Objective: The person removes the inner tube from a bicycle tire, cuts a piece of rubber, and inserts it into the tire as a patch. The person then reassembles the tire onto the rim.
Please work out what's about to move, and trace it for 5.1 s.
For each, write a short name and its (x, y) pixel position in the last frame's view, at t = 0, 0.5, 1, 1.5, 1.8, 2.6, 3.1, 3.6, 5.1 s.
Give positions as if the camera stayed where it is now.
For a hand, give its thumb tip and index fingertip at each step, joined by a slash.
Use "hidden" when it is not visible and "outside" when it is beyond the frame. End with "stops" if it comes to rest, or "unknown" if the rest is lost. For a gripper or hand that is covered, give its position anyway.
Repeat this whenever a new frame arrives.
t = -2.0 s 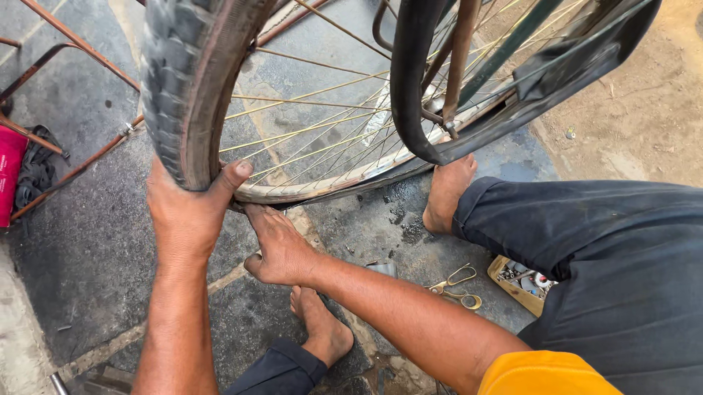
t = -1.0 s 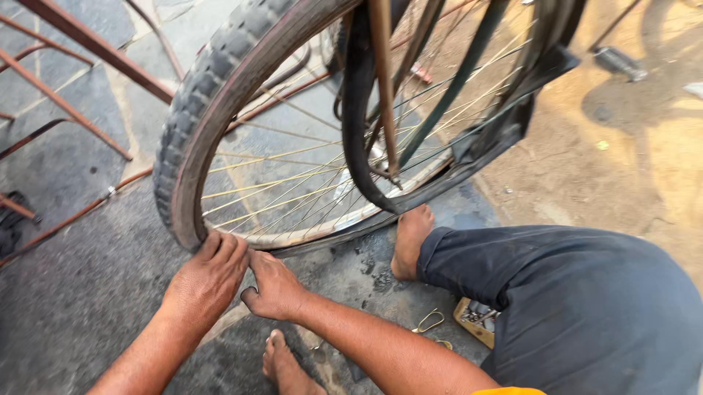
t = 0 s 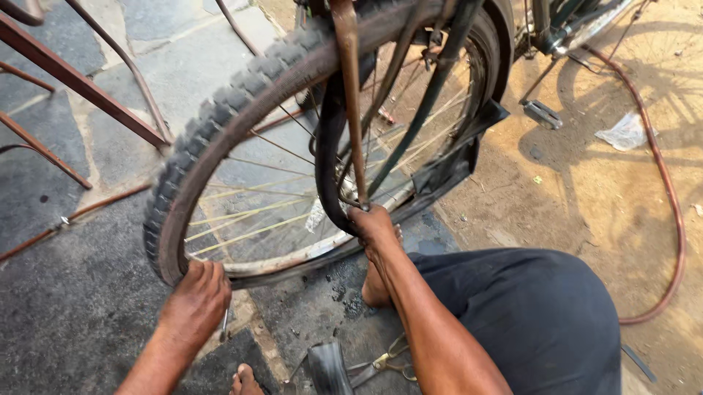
bicycle front wheel with tire: (324, 148) (331, 159) (342, 157) (340, 155) (339, 152) (335, 172) (337, 162) (351, 157) (322, 184)
black inner tube: (343, 222) (325, 227) (302, 267) (277, 282) (280, 266) (306, 271) (313, 260) (334, 262) (353, 265)
left hand: (214, 292)/(209, 283) (272, 294)/(267, 287) (273, 299)/(269, 286) (275, 302)/(276, 283) (269, 304)/(268, 278) (149, 198)/(202, 174) (179, 224)/(168, 214) (176, 239)/(193, 211) (243, 138)/(199, 143)
right hand: (351, 211)/(352, 216) (361, 218)/(372, 214) (322, 285)/(318, 276) (263, 283)/(276, 252) (264, 269)/(272, 250) (188, 270)/(202, 242) (192, 277)/(199, 256) (192, 267)/(193, 251) (180, 42)/(233, 54)

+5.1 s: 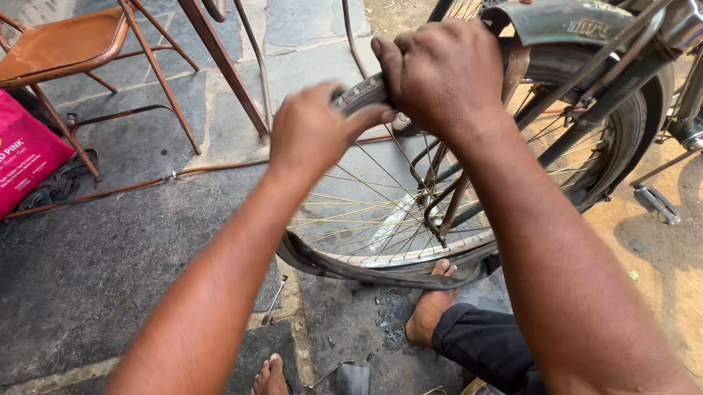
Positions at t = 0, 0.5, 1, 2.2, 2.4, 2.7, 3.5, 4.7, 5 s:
bicycle front wheel with tire: (434, 181) (448, 173) (438, 173) (418, 176) (418, 179) (409, 189) (433, 155) (412, 175) (414, 176)
black inner tube: (390, 280) (390, 280) (390, 280) (390, 280) (390, 280) (390, 280) (408, 261) (372, 259) (365, 261)
left hand: (390, 125)/(345, 121) (354, 125)/(323, 127) (480, 62)/(420, 61) (451, 98)/(429, 58) (447, 95)/(426, 65) (445, 100)/(422, 70) (336, 132)/(332, 91) (281, 220)/(250, 200) (280, 225)/(247, 200)
right hand: (378, 43)/(402, 62) (449, 82)/(454, 72) (587, 101)/(656, 58) (572, 115)/(611, 82) (567, 114)/(597, 92) (572, 120)/(595, 97) (395, 254)/(401, 251) (349, 272)/(349, 261) (334, 276)/(337, 260)

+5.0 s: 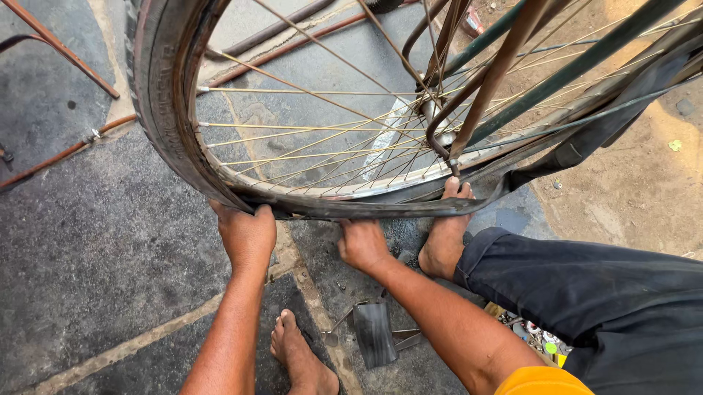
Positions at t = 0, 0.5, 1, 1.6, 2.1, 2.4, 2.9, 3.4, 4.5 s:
bicycle front wheel with tire: (417, 99) (421, 101) (421, 101) (420, 90) (431, 122) (438, 123) (445, 145) (446, 146) (422, 115)
black inner tube: (373, 210) (372, 207) (372, 206) (377, 195) (433, 232) (429, 242) (541, 242) (534, 247) (383, 278)
left hand: (261, 210)/(208, 190) (263, 207)/(211, 189) (271, 231)/(278, 195) (266, 219)/(260, 197) (271, 227)/(271, 216) (270, 235)/(269, 215) (269, 230)/(263, 209) (258, 156)/(242, 144) (220, 169)/(239, 143)
right hand: (343, 241)/(341, 221) (324, 237)/(320, 217) (315, 251)/(310, 216) (314, 247)/(321, 206) (457, 202)/(472, 195) (371, 209)/(372, 198) (280, 246)/(268, 230) (279, 243)/(274, 228) (271, 242)/(275, 218)

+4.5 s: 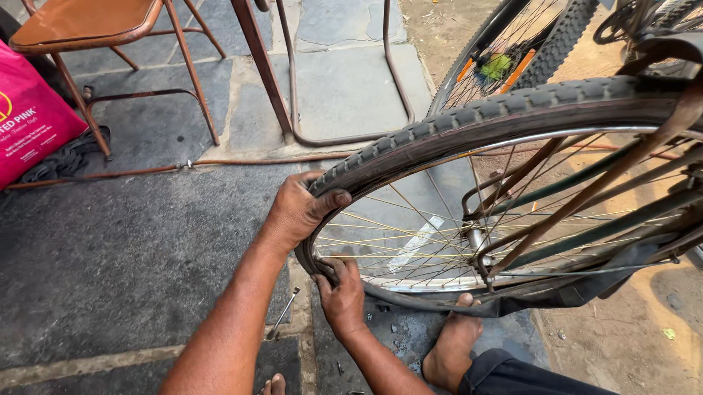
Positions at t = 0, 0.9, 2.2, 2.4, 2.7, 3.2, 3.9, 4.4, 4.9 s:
black inner tube: (439, 305) (429, 295) (447, 287) (441, 285) (434, 285) (436, 284) (439, 294) (447, 296) (452, 304)
left hand: (349, 201)/(342, 191) (337, 229)/(318, 205) (343, 283)/(342, 273) (342, 286)/(342, 275) (341, 286)/(338, 271) (300, 248)/(288, 230) (332, 212)/(320, 211) (340, 234)/(323, 205) (329, 238)/(302, 212)
right hand: (315, 275)/(328, 256) (342, 294)/(349, 274) (373, 291)/(369, 280) (364, 296)/(359, 282) (361, 297)/(359, 275) (345, 284)/(349, 273) (320, 282)/(336, 254) (323, 273)/(334, 259) (349, 322)/(352, 299)

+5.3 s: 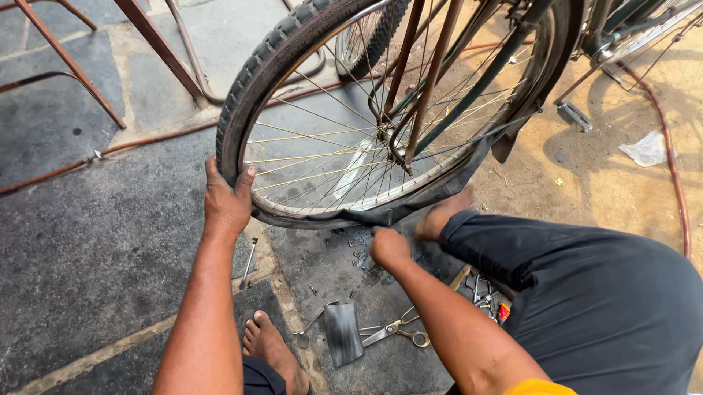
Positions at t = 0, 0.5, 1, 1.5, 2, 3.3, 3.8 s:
bicycle front wheel with tire: (387, 126) (374, 134) (377, 138) (378, 134) (387, 138) stops
black inner tube: (384, 216) (381, 208) (342, 203) (373, 173) (356, 215) (346, 239) (346, 239)
dark rectangular rubber piece: (343, 334) (343, 334) (343, 334) (343, 334) (343, 334) (337, 330) (321, 276)
left hand: (253, 170)/(224, 156) (257, 201)/(239, 199) (276, 133)/(236, 116) (288, 227)/(249, 220) (289, 232)/(281, 222) (316, 340)/(311, 326) (304, 273)/(312, 276)
right hand: (376, 242)/(374, 233) (360, 222)/(360, 215) (345, 214)/(351, 204) (372, 179)/(386, 177) (333, 226)/(334, 225) (345, 320)/(338, 301) (332, 271)/(329, 261)

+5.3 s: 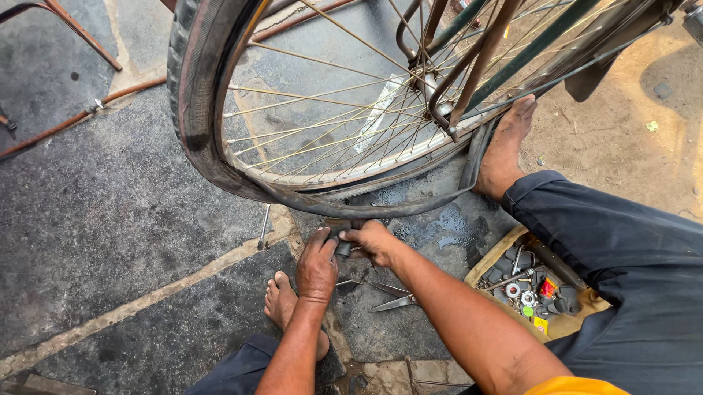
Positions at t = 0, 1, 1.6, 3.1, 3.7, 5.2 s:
bicycle front wheel with tire: (420, 79) (415, 77) (414, 81) (412, 84) (415, 85) (400, 83)
black inner tube: (368, 211) (371, 180) (356, 189) (356, 205) stops
left hand: (330, 252)/(332, 238) (307, 205)/(306, 210) (287, 202)/(260, 196) (255, 188)/(226, 190) (259, 188)/(243, 180) (315, 231)/(315, 219)
right hand: (341, 234)/(339, 232) (352, 193)/(356, 190) (314, 204)/(314, 197) (328, 238)/(311, 210) (328, 239)/(316, 216) (308, 241)/(304, 219)

